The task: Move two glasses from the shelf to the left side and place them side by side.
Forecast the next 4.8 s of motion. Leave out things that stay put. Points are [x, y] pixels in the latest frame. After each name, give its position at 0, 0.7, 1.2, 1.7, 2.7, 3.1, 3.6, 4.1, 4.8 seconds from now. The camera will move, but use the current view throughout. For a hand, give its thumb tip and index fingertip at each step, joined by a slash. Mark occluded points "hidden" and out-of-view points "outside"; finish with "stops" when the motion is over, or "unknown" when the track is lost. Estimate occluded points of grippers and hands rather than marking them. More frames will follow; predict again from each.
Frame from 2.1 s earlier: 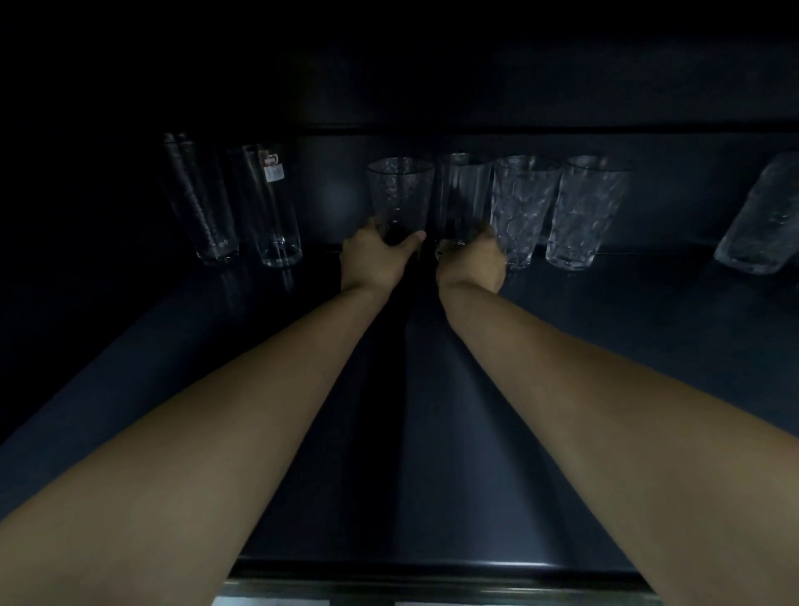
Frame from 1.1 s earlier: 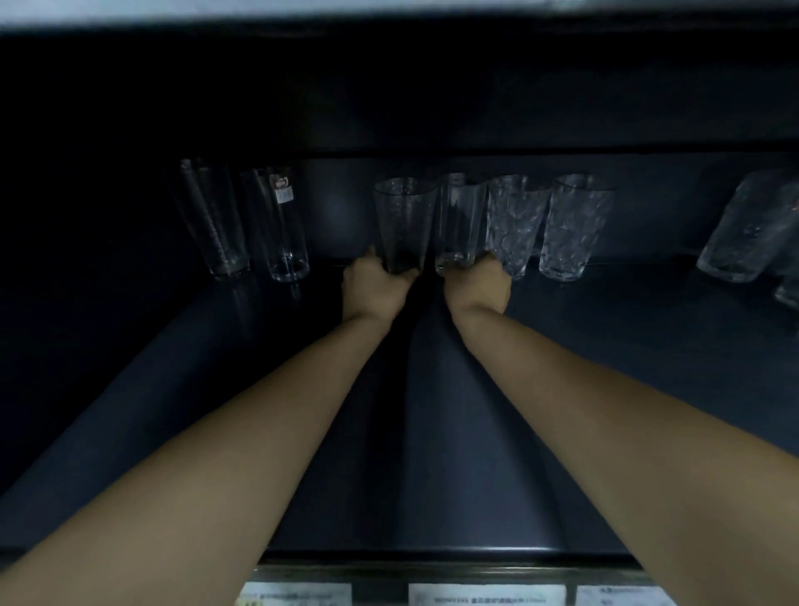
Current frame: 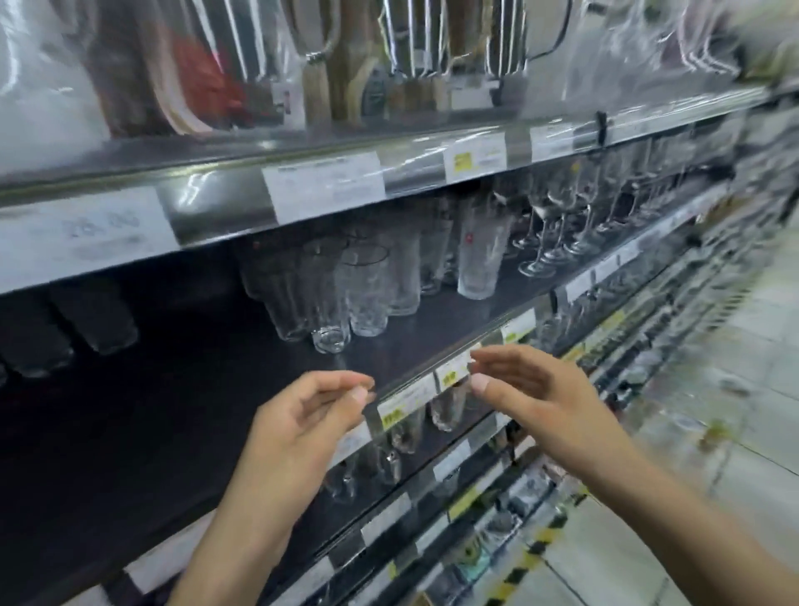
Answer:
bark-textured glass with red sticker: [481, 254] [481, 254] [481, 254] [474, 247] [462, 319] [290, 498] outside outside outside
gold-rimmed dimpled tumbler: hidden [498, 236] [498, 236] [498, 231] [514, 263] [410, 373] [175, 448] outside outside
left hand: [363, 395]/[377, 388] [531, 292]/[518, 280] [506, 264]/[463, 253] [498, 266]/[470, 253] [491, 314]/[442, 318] [350, 459]/[242, 487] [29, 576]/outside outside outside
right hand: [474, 381]/[468, 358] [603, 283]/[599, 274] [518, 252]/[519, 240] [490, 250]/[490, 232] [487, 303]/[483, 259] [369, 424]/[361, 360] [134, 499]/[156, 418] outside/[8, 426] outside

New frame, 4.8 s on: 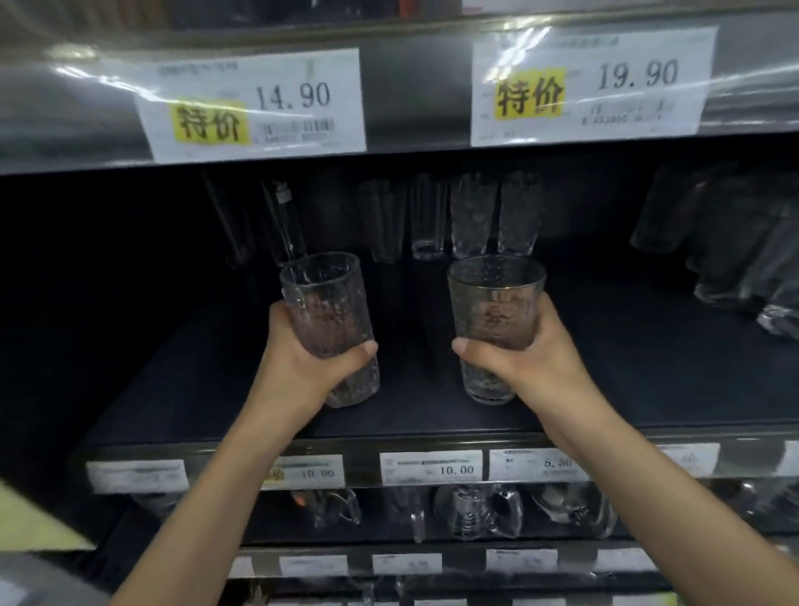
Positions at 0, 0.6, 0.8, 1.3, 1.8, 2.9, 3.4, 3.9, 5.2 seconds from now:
bark-textured glass with red sticker: [332, 329] [296, 330] [280, 326] [230, 320] [234, 319] [223, 320] [227, 321] [288, 325] [515, 256]
gold-rimmed dimpled tumbler: [494, 327] [425, 327] [402, 316] [339, 261] [334, 230] [333, 221] stops
left hand: [372, 347]/[320, 302] [333, 355]/[286, 296] [320, 356]/[281, 294] [266, 346]/[228, 295] [265, 346]/[226, 295] [262, 349]/[221, 298] [262, 351]/[234, 303] [318, 351]/[292, 314] [555, 278]/[485, 262]
right hand: [455, 346]/[490, 297] [383, 352]/[425, 297] [362, 340]/[404, 288] [313, 293]/[353, 264] [315, 265]/[351, 245] [324, 252]/[352, 241] [335, 258]/[357, 247] [422, 350]/[432, 326] [590, 335]/[583, 311]

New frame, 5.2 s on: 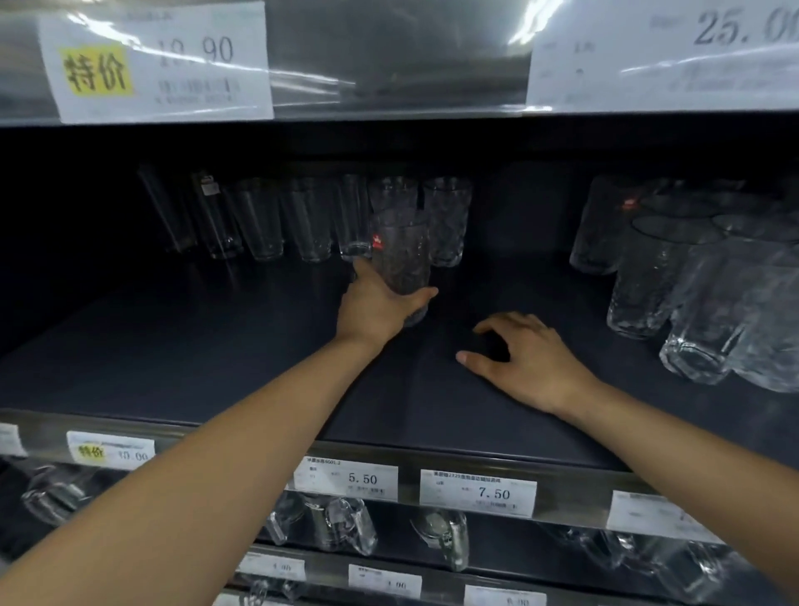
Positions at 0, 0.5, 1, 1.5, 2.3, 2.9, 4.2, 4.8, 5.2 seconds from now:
bark-textured glass with red sticker: [402, 262] [367, 240] [370, 239] [497, 240] [509, 221] [505, 216] [502, 215] [503, 236] [503, 236]
left hand: [438, 288]/[379, 266] [400, 263]/[355, 255] [404, 266]/[353, 253] [524, 272]/[468, 248] [526, 250]/[483, 241] [522, 245]/[481, 240] [523, 249]/[482, 258] [566, 313]/[554, 315] outside
right hand: [458, 351]/[471, 327] [459, 351]/[469, 328] [457, 350]/[469, 329] [484, 334]/[515, 323] [519, 355]/[513, 325] [523, 355]/[515, 324] [517, 355]/[516, 322] [596, 357]/[587, 349] outside

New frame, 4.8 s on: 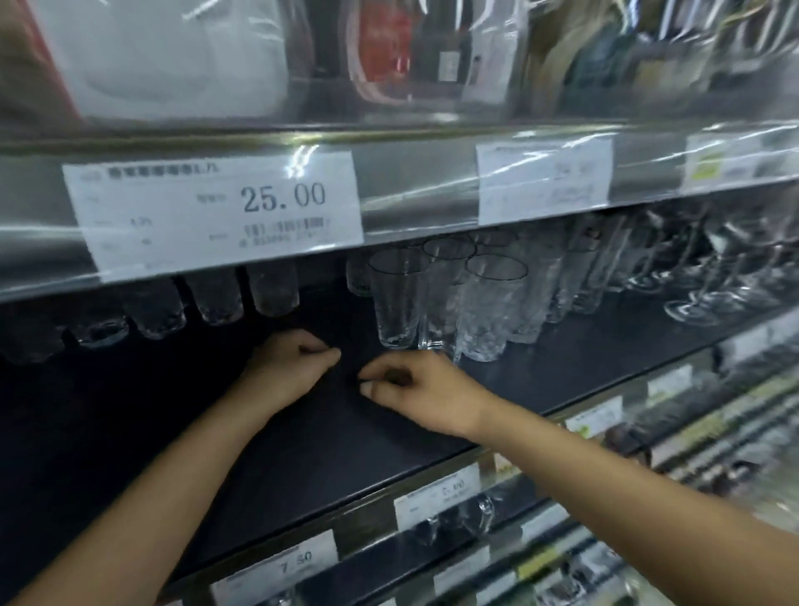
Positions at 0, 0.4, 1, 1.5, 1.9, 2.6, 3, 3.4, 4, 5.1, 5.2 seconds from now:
gold-rimmed dimpled tumbler: hidden [569, 273] [569, 273] [570, 272] [562, 273] [585, 276] [592, 282] [587, 286] [626, 324] outside outside
faceted clear glass: hidden hidden [628, 250] [628, 250] [630, 249] [639, 259] [659, 274] [672, 281] [685, 300] outside outside
left hand: [340, 349]/[332, 353] [526, 353]/[520, 358] [637, 295]/[589, 290] [609, 297]/[554, 281] [597, 298]/[543, 279] [606, 298]/[574, 302] [625, 292]/[562, 288] [618, 297]/[573, 284] [662, 333]/[606, 303] outside outside
right hand: [363, 388]/[358, 380] [592, 325]/[588, 332] [672, 289]/[676, 282] [628, 279]/[637, 261] [622, 272]/[631, 254] [618, 271]/[635, 269] [632, 290]/[641, 277] [643, 301]/[650, 280] [658, 339]/[642, 295] outside outside

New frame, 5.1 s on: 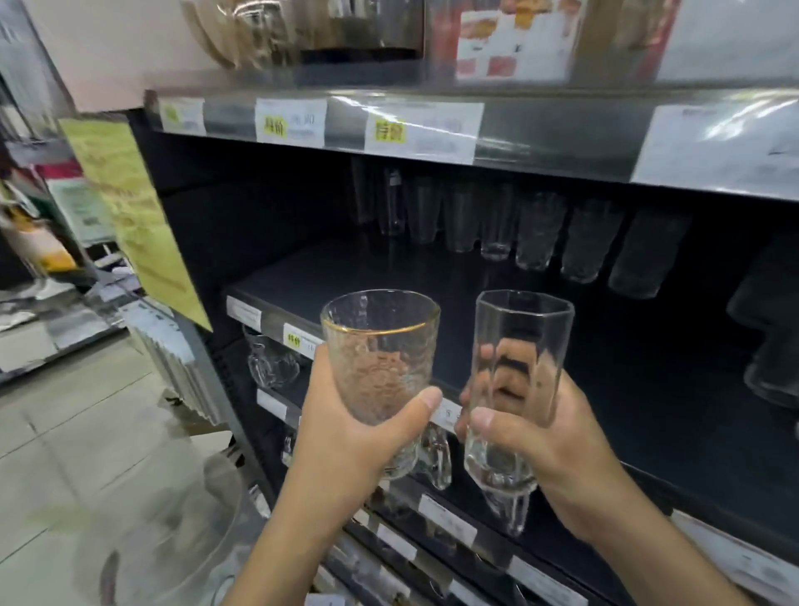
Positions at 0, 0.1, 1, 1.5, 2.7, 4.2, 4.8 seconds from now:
gold-rimmed dimpled tumbler: [381, 375] [365, 354] [359, 267] [400, 246] [447, 228] stops
faceted clear glass: [513, 389] [482, 363] [422, 281] [452, 269] [491, 238] stops
left hand: [448, 399]/[387, 339] [422, 375]/[372, 321] [374, 277]/[363, 246] [415, 265]/[411, 240] [455, 246]/[449, 229] [458, 249]/[456, 238] [456, 249]/[456, 241]
right hand: [474, 427]/[481, 351] [446, 397]/[456, 333] [397, 290]/[425, 265] [424, 271]/[466, 255] [464, 247]/[504, 241] [476, 248]/[503, 243] [476, 250]/[498, 245]

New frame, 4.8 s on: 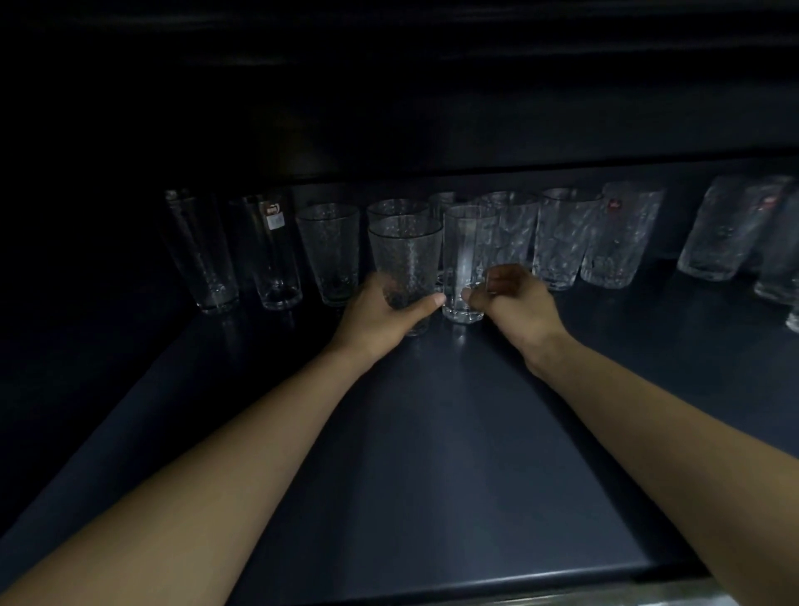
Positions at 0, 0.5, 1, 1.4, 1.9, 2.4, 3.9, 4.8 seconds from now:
left hand: [445, 296]/[408, 285] [442, 297]/[408, 284] [451, 300]/[419, 288] [441, 348]/[436, 350] outside unknown
right hand: [461, 288]/[483, 273] [461, 290]/[484, 274] [462, 287]/[487, 274] [501, 307]/[508, 305] outside unknown

